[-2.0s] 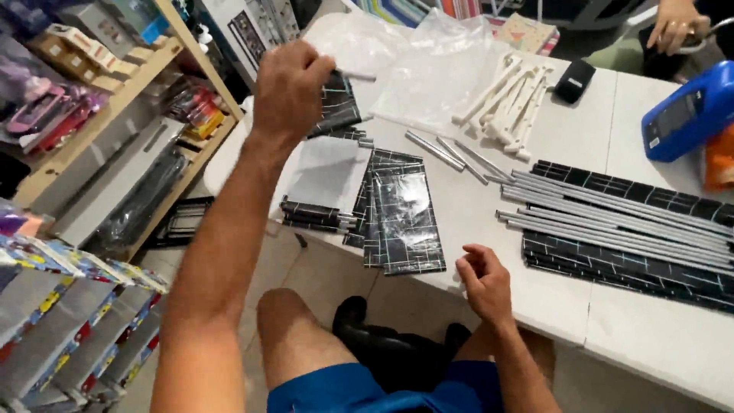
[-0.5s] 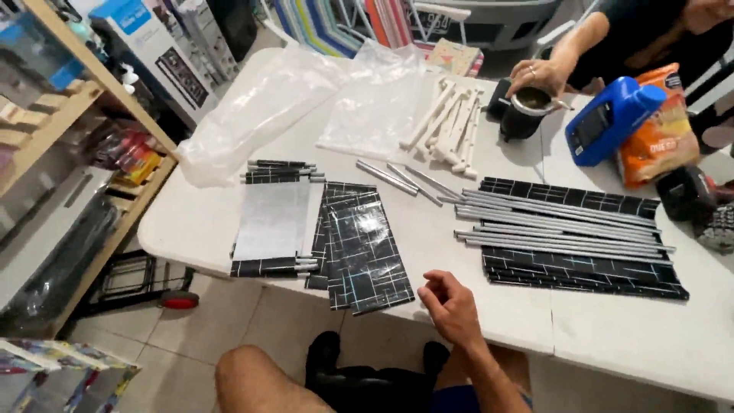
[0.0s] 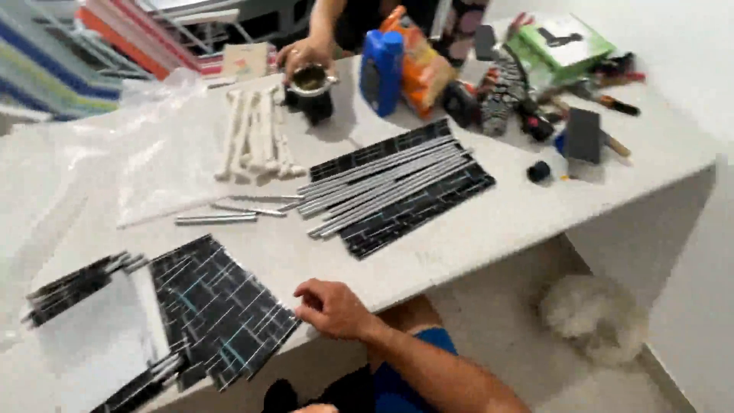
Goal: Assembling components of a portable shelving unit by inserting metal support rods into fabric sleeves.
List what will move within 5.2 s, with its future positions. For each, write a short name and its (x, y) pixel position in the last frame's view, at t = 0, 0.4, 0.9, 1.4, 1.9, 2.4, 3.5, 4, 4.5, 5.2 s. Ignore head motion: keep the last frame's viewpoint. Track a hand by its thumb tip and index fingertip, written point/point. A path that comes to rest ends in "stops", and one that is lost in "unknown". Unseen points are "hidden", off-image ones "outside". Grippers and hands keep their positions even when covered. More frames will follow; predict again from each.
black patterned fabric sleeve: (229, 312) (229, 312) (229, 312) (237, 307) (223, 311) (232, 309) (232, 309) (232, 309) (238, 292) (234, 301)
black patterned fabric sleeve: (172, 347) (172, 347) (172, 347) (175, 350) (125, 351) (109, 363) stops
black patterned fabric sleeve: (169, 331) (169, 331) (169, 331) (174, 324) (152, 298) hidden hidden hidden hidden (142, 319)
short metal rod: (216, 219) (216, 219) (216, 219) (216, 219) (216, 219) (197, 226) (316, 342) (382, 281) (332, 324) (326, 339)
right hand: (295, 311)/(295, 300) (298, 311)/(297, 298) (303, 309)/(300, 298) (292, 345)/(281, 312) (287, 337)/(277, 312) (224, 229)/(221, 233) (332, 353)/(327, 350) (379, 298)/(376, 296) (349, 358)/(337, 345) (350, 345)/(337, 335)

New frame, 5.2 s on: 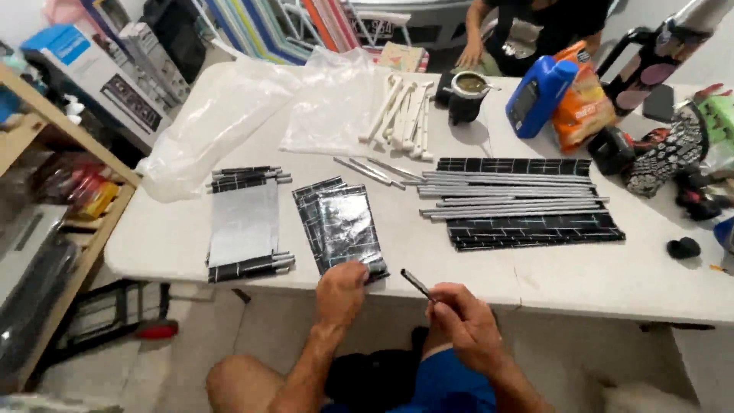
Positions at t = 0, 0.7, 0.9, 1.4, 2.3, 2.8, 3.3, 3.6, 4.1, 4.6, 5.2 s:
black patterned fabric sleeve: (349, 233) (345, 232) (344, 232) (356, 238) (346, 262) (337, 247) (330, 250) (331, 243) stops
short metal rod: (422, 288) (397, 274) (397, 273) (397, 268) (296, 210) (307, 194) stops
short metal rod: (362, 171) (362, 171) (362, 171) (362, 171) (362, 171) (362, 171) (347, 175) (382, 205) (388, 287) (391, 283) (394, 282)
left hand: (364, 275)/(365, 268) (349, 268)/(350, 265) (349, 269)/(350, 265) (366, 274)/(367, 268) (342, 198)/(354, 183) (347, 251)/(349, 241) (356, 303)/(356, 290) (351, 290)/(348, 289) stops
right hand: (440, 303)/(431, 290) (407, 286)/(401, 274) (408, 284)/(400, 274) (407, 272)/(404, 270) (377, 298)/(376, 270) (389, 237)/(384, 221) (365, 178)/(367, 195) (399, 226)/(393, 215) (409, 297)/(400, 289) (413, 291)/(403, 285) (416, 289)/(407, 283)

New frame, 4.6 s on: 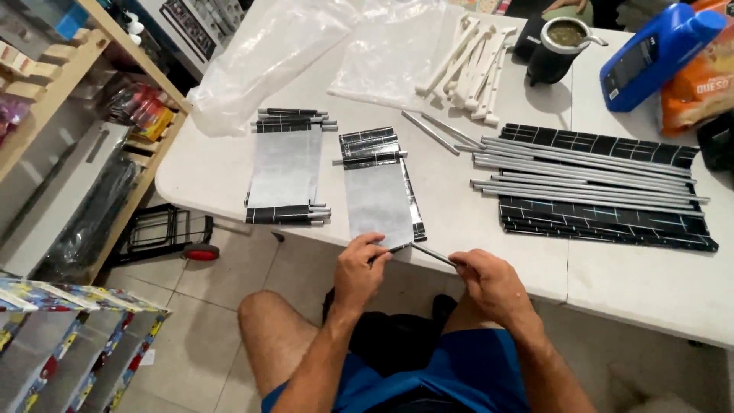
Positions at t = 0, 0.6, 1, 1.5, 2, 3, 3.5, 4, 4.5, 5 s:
black patterned fabric sleeve: (377, 202) (377, 203) (377, 201) (378, 199) (376, 201) (388, 200) (393, 190) (302, 78) (288, 158) (288, 158)
black patterned fabric sleeve: (372, 145) (372, 145) (372, 145) (372, 145) (372, 145) (372, 145) (372, 145) (372, 145) (372, 145) (361, 188)
short metal rod: (436, 256) (440, 255) (446, 250) (439, 252) (438, 258) (433, 245) (394, 221) (274, 15) hidden hidden
short metal rod: (430, 133) (430, 133) (430, 133) (430, 133) (430, 133) (430, 133) (430, 133) (430, 133) (430, 133) (412, 140)
left hand: (390, 254)/(389, 251) (392, 253)/(391, 250) (391, 252)/(390, 248) (392, 252)/(390, 249) (393, 253)/(392, 251) (403, 249)/(403, 241) (428, 231)/(425, 228) (296, 20)/(286, 18) (336, 224)/(334, 211) (405, 244)/(399, 237)
right hand: (459, 268)/(449, 260) (463, 267)/(454, 259) (465, 264)/(457, 252) (460, 267)/(452, 256) (464, 270)/(449, 266) (454, 250)/(449, 244) (440, 226)/(440, 192) (439, 225)/(433, 215) (425, 180)/(426, 167) (426, 165)/(422, 155)

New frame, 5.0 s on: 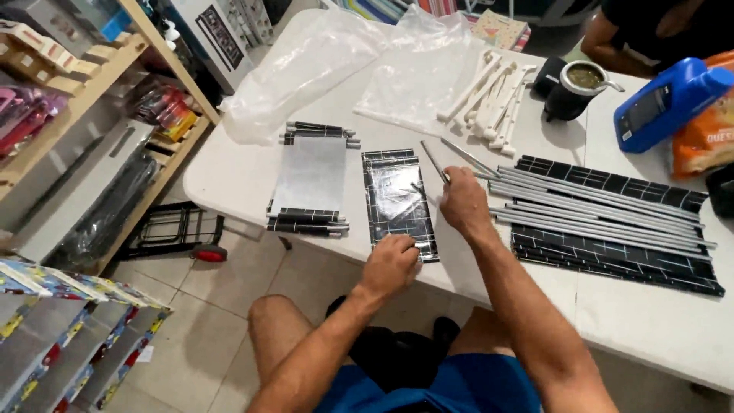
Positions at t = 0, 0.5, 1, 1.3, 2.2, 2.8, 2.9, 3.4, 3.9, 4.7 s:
black patterned fabric sleeve: (399, 209) (405, 219) (414, 211) (417, 211) (420, 216) (422, 218) (425, 218) (437, 218) (424, 231) (402, 214)
short metal rod: (436, 164) (467, 257) (461, 276) (463, 275) (468, 276) (456, 273) (456, 272) (450, 261) (414, 170) (425, 169)
short metal rod: (469, 157) (469, 157) (469, 157) (469, 157) (469, 157) (469, 157) (469, 157) (469, 157) (469, 157) (457, 143)
left hand: (422, 264)/(416, 256) (417, 275)/(416, 267) (417, 265)/(415, 263) (417, 265)/(416, 262) (416, 266)/(414, 265) (421, 268)/(419, 268) (425, 270)/(423, 267) (446, 266)/(446, 264) (420, 166)/(436, 161) (422, 275)/(423, 263)
right hand: (448, 189)/(446, 180) (480, 279)/(472, 265) (480, 297)/(468, 280) (480, 296)/(467, 279) (488, 291)/(478, 280) (485, 285)/(474, 281) (484, 282)/(473, 279) (457, 272)/(466, 242) (448, 277)/(452, 246) (471, 149)/(467, 152)

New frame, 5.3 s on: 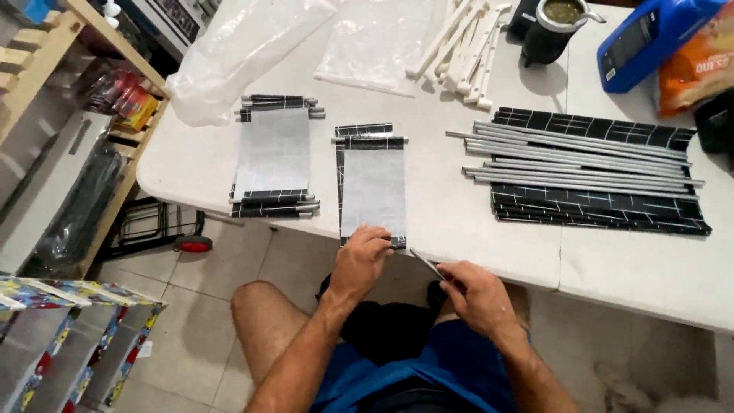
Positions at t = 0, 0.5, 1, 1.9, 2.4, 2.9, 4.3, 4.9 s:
black patterned fabric sleeve: (374, 193) (376, 193) (385, 195) (286, 47) (275, 146) stops
black patterned fabric sleeve: (342, 178) (342, 178) (342, 178) (342, 178) (342, 178) (416, 186) (395, 194) (395, 194)
short metal rod: (430, 266) (419, 261) (410, 253) (234, 9) hidden hidden hidden hidden
short metal rod: (468, 137) (468, 137) (468, 137) (468, 137) (468, 137) (468, 137) (473, 137) (457, 126)
short metal rod: hidden hidden hidden hidden hidden hidden (482, 129) (461, 121)
left hand: (395, 251)/(390, 247) (390, 249)/(388, 247) (399, 249)/(402, 246) (254, 8)/outside (366, 250)/(368, 223) (396, 254)/(402, 240) (394, 256)/(401, 238) (399, 260)/(400, 238)
right hand: (440, 283)/(436, 267) (442, 271)/(431, 260) (416, 249)/(410, 235) (438, 226)/(434, 219) (424, 227)/(429, 222) (475, 200)/(488, 177) (480, 133)/(479, 133) (457, 133)/(455, 127)

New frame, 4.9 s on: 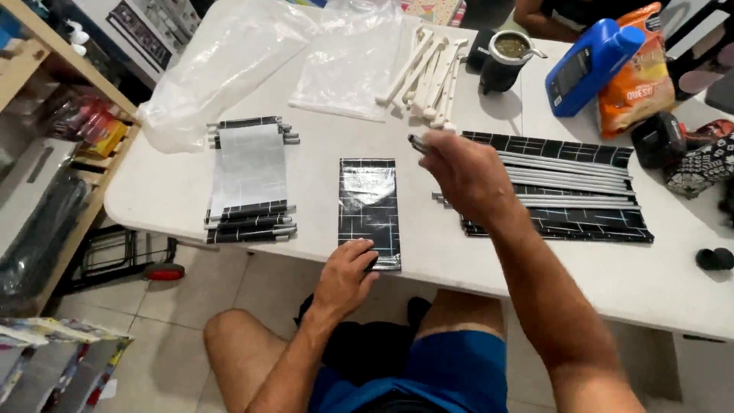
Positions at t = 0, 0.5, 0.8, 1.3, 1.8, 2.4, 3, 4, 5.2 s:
black patterned fabric sleeve: (369, 213) (368, 210) (369, 212) (370, 213) (385, 219) (391, 217) (415, 243) (371, 208) (364, 212)
short metal rod: (424, 148) (428, 270) (418, 273) (409, 271) (389, 268) (405, 268) (414, 259) (359, 165) (359, 165)
short metal rod: (427, 143) (431, 265) (422, 269) (427, 272) (421, 255) (436, 251) (456, 245) (450, 274) (412, 278)
left hand: (376, 276)/(376, 255) (383, 264)/(382, 259) (380, 265)/(377, 263) (386, 268)/(381, 267) (380, 275)/(381, 265) (381, 268)/(389, 265) (388, 260)/(409, 239) (401, 267)/(398, 250) (376, 265)/(375, 260)
right hand: (423, 154)/(422, 149) (430, 279)/(427, 269) (423, 283)/(418, 271) (417, 280)/(413, 271) (414, 268)/(414, 261) (427, 255)/(435, 251) (448, 270)/(431, 241) (452, 293)/(444, 268) (426, 288)/(412, 281)

